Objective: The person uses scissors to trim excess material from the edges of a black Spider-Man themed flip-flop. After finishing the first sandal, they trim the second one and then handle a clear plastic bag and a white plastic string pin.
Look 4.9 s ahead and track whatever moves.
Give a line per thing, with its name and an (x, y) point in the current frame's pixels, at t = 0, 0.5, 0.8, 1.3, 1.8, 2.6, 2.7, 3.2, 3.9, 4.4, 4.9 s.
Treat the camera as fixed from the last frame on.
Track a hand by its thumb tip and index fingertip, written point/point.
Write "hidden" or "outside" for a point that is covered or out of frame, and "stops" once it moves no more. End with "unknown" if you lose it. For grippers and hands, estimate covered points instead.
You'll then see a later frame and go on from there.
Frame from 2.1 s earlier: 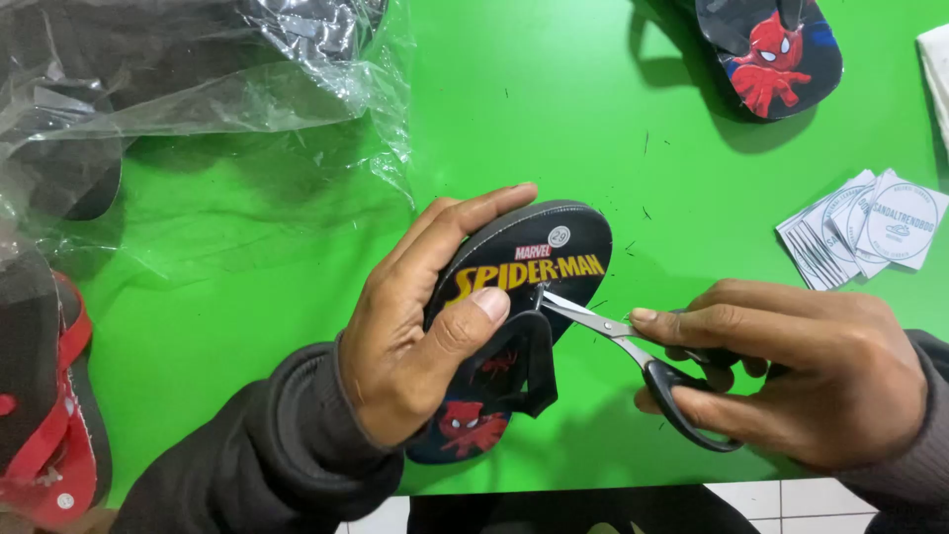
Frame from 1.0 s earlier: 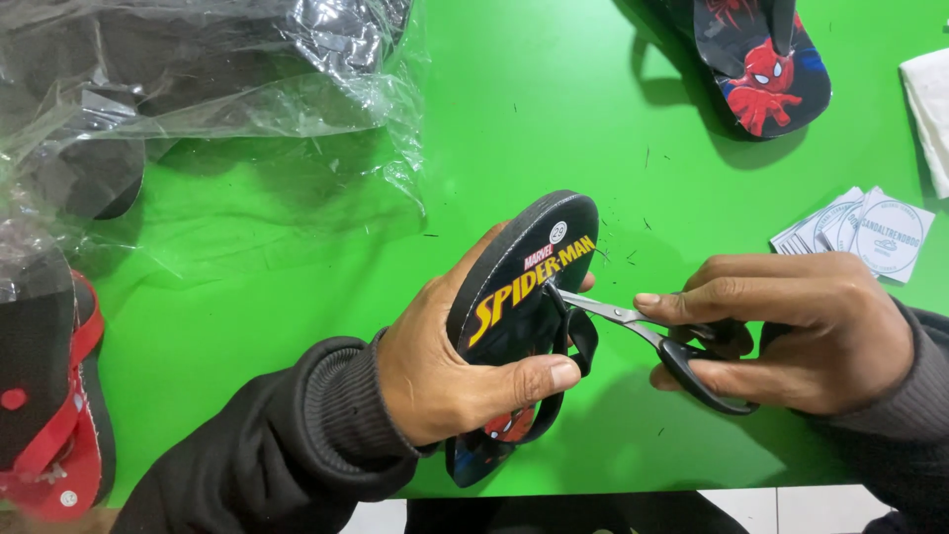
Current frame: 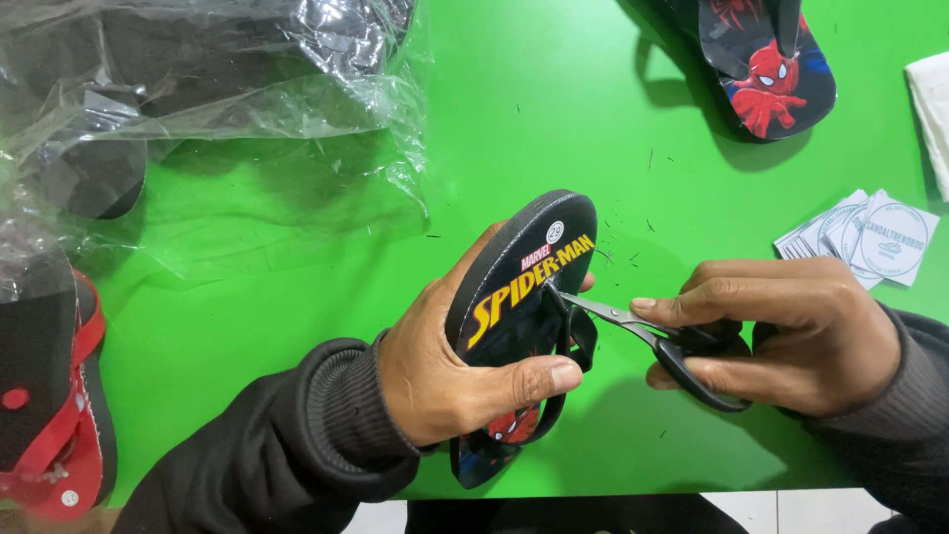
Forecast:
left hand: (572, 375)/(562, 226) (574, 380)/(567, 233) (573, 382)/(567, 228) (568, 389)/(566, 228) (567, 396)/(581, 241) (569, 379)/(569, 234) (570, 379)/(569, 234) (570, 379)/(569, 231) (544, 367)/(528, 288) (551, 376)/(525, 302) (559, 370)/(523, 300)
right hand: (682, 368)/(645, 305) (673, 360)/(648, 299) (670, 351)/(646, 298) (677, 334)/(655, 293) (678, 338)/(655, 298) (678, 350)/(655, 302) (681, 349)/(655, 302) (677, 363)/(648, 304) (695, 346)/(664, 305) (688, 359)/(658, 316) (687, 368)/(660, 322)

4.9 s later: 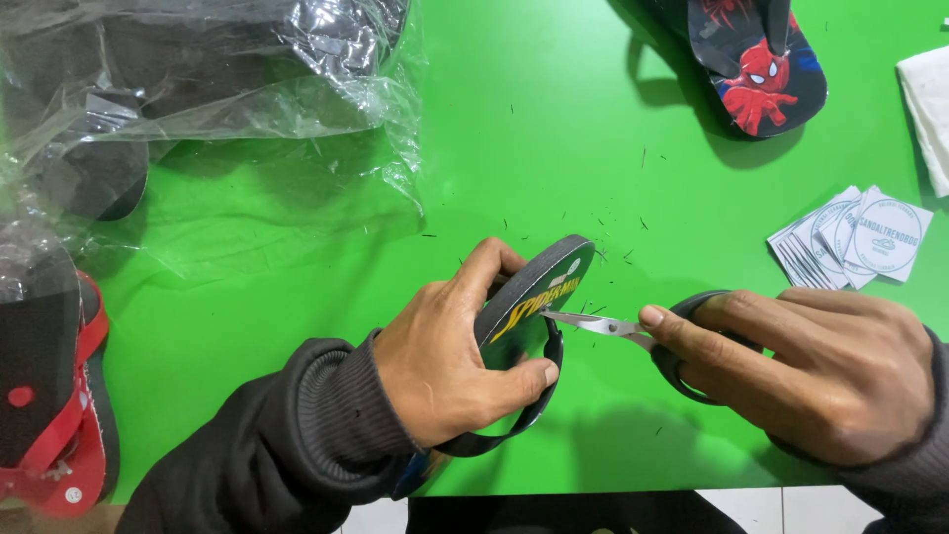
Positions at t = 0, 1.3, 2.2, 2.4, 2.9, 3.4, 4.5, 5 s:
black Spider-Man flip-flop: (507, 344) (504, 335) (509, 343) (508, 343) (500, 336) (497, 337) (539, 314) (536, 344)
black-handled scissors: (641, 335) (644, 328) (640, 330) (636, 334) (653, 341) (650, 343) (644, 307) (647, 316)
left hand: (551, 368)/(516, 298) (547, 362)/(510, 297) (554, 366)/(511, 299) (554, 364)/(511, 304) (544, 365)/(509, 302) (542, 366)/(505, 303) (530, 320)/(491, 227) (495, 262)/(525, 245)
right hand: (677, 365)/(650, 319) (679, 354)/(653, 311) (668, 352)/(647, 310) (669, 360)/(644, 318) (681, 386)/(638, 339) (689, 386)/(634, 341) (631, 393)/(609, 304) (637, 398)/(610, 313)

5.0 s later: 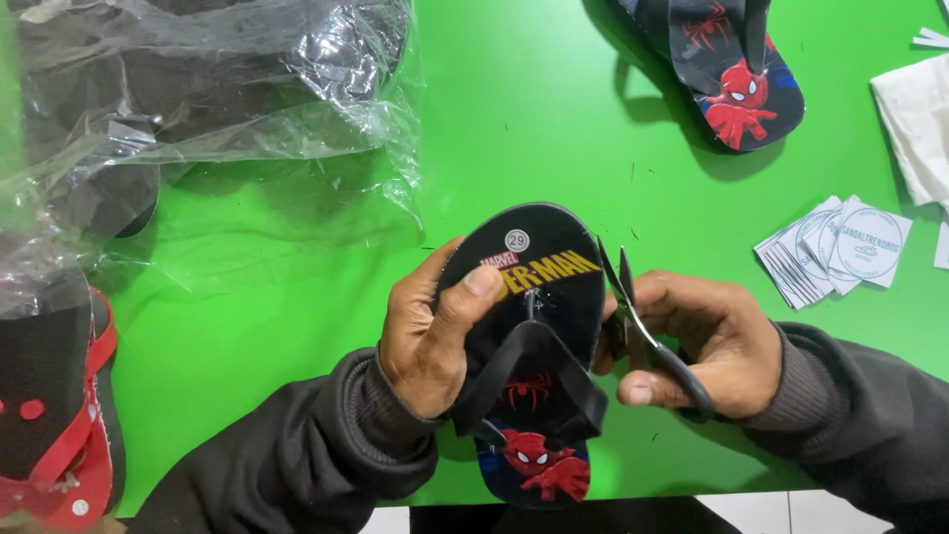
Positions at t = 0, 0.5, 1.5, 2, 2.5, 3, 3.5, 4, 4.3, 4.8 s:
black Spider-Man flip-flop: (529, 349) (543, 292) (589, 260) (570, 264) (548, 246) (548, 260) (560, 271) (551, 243) (549, 224) (540, 245)
black-handled scissors: (635, 320) (662, 327) (717, 348) (725, 299) (709, 274) (685, 310) (643, 337) (713, 279) (739, 228) (744, 258)
left hand: (489, 270)/(517, 253) (479, 276)/(456, 237) (487, 269)/(497, 223) (501, 262)/(468, 234) (485, 259)/(458, 207) (488, 257)/(510, 231) (509, 273)/(534, 250) (502, 301)/(515, 309) (476, 288)/(490, 303) (443, 254)/(435, 248)
right hand: (627, 400)/(600, 318) (632, 364)/(630, 294) (700, 326)/(703, 320) (659, 305)/(708, 261) (654, 276)/(696, 235) (645, 310)/(667, 270) (665, 340)/(625, 303) (695, 273)/(719, 236) (675, 271)/(751, 174) (678, 281)/(734, 223)

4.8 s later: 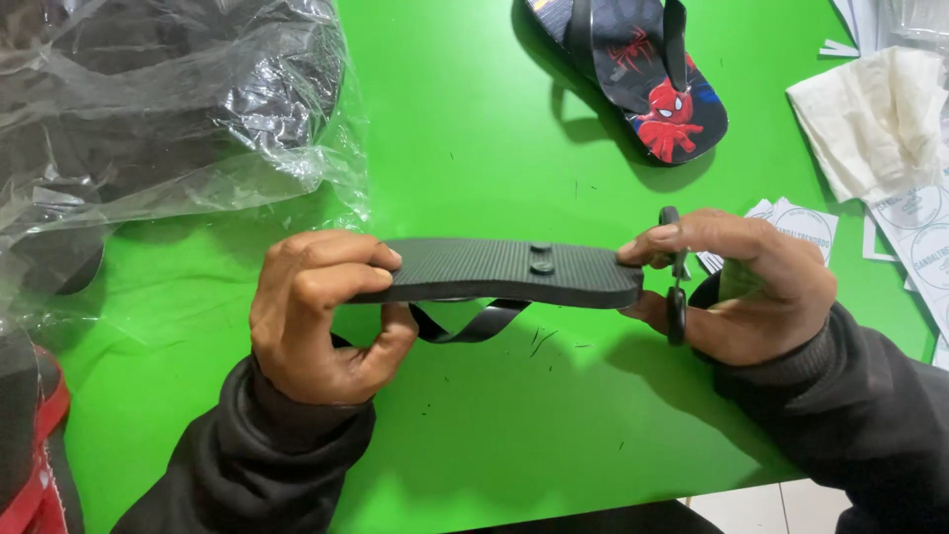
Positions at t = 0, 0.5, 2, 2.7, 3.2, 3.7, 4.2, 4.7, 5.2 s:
black Spider-Man flip-flop: (482, 273) (476, 291) (408, 296) (410, 297) (408, 297) (409, 298) (408, 294) (393, 294) (384, 295)
black-handled scissors: (676, 270) (635, 297) (596, 338) stops
left hand: (388, 288)/(375, 285) (481, 351)/(453, 273) (423, 336)/(415, 297) (424, 327)/(422, 298) (425, 330)/(420, 296) (422, 327)/(420, 297) (427, 325)/(427, 296) (436, 334)/(436, 300) (428, 322)/(441, 302)
right hand: (621, 295)/(662, 237) (602, 310)/(622, 267) (609, 337)/(587, 304) (608, 341)/(591, 304) (604, 346)/(585, 313) (596, 356)/(587, 313) (616, 344)/(592, 313) (609, 363)/(592, 315) (613, 357)/(591, 313)

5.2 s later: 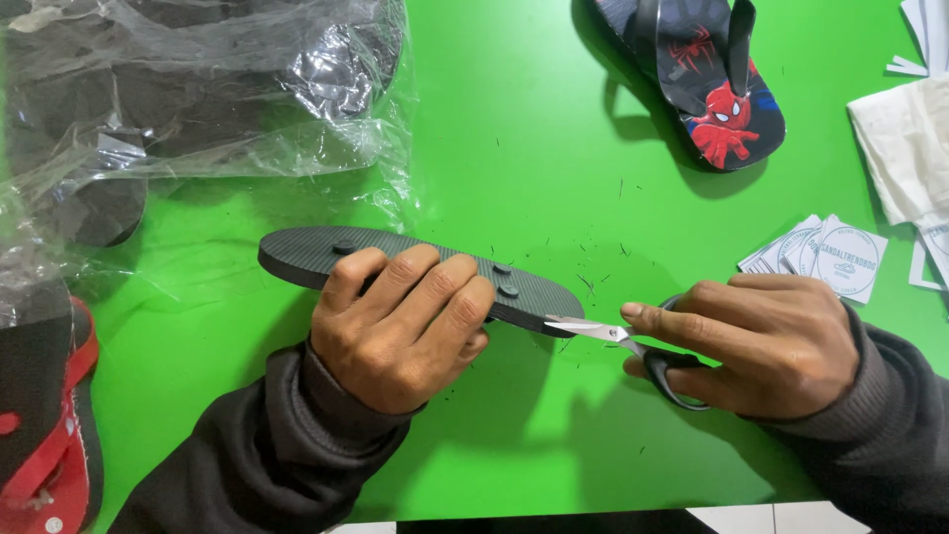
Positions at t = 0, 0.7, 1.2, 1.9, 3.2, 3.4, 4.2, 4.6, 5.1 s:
black Spider-Man flip-flop: (430, 274) (428, 273) (420, 276) (427, 266) (454, 246) (442, 247) stops
black-handled scissors: (630, 338) (631, 334) (631, 335) (627, 342) (652, 282) (646, 267) (643, 273) stops
left hand: (474, 306)/(484, 287) (474, 306)/(484, 287) (489, 299)/(490, 304) (501, 299)/(497, 311) (454, 226)/(482, 226) (441, 213)/(474, 224) (445, 218)/(478, 230) (443, 221)/(480, 230) (444, 226)/(480, 230)
right hand: (646, 359)/(629, 313) (652, 355)/(636, 308) (655, 343)/(629, 313) (647, 353)/(625, 321) (639, 305)/(660, 251) (638, 276)/(651, 237) (639, 283)/(649, 247) stops

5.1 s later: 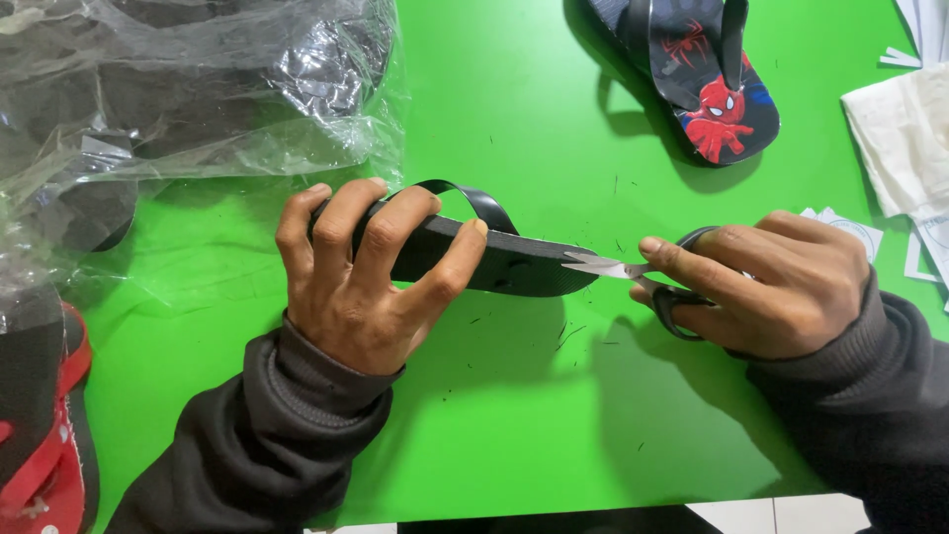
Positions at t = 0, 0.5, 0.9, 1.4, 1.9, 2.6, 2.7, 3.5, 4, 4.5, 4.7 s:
left hand: (437, 227)/(474, 231) (444, 227)/(474, 228) (444, 228)/(474, 230) (457, 243)/(482, 221) (465, 257)/(485, 220) (471, 256)/(485, 222) (468, 253)/(487, 222) stops
right hand: (637, 286)/(648, 246) (642, 281)/(645, 243) (645, 284)/(644, 246) (634, 297)/(649, 254) (631, 299)/(644, 255) (629, 298)/(643, 258) (633, 298)/(641, 257) (628, 294)/(641, 254) (619, 294)/(633, 252) (627, 289)/(639, 246) (619, 295)/(633, 257)

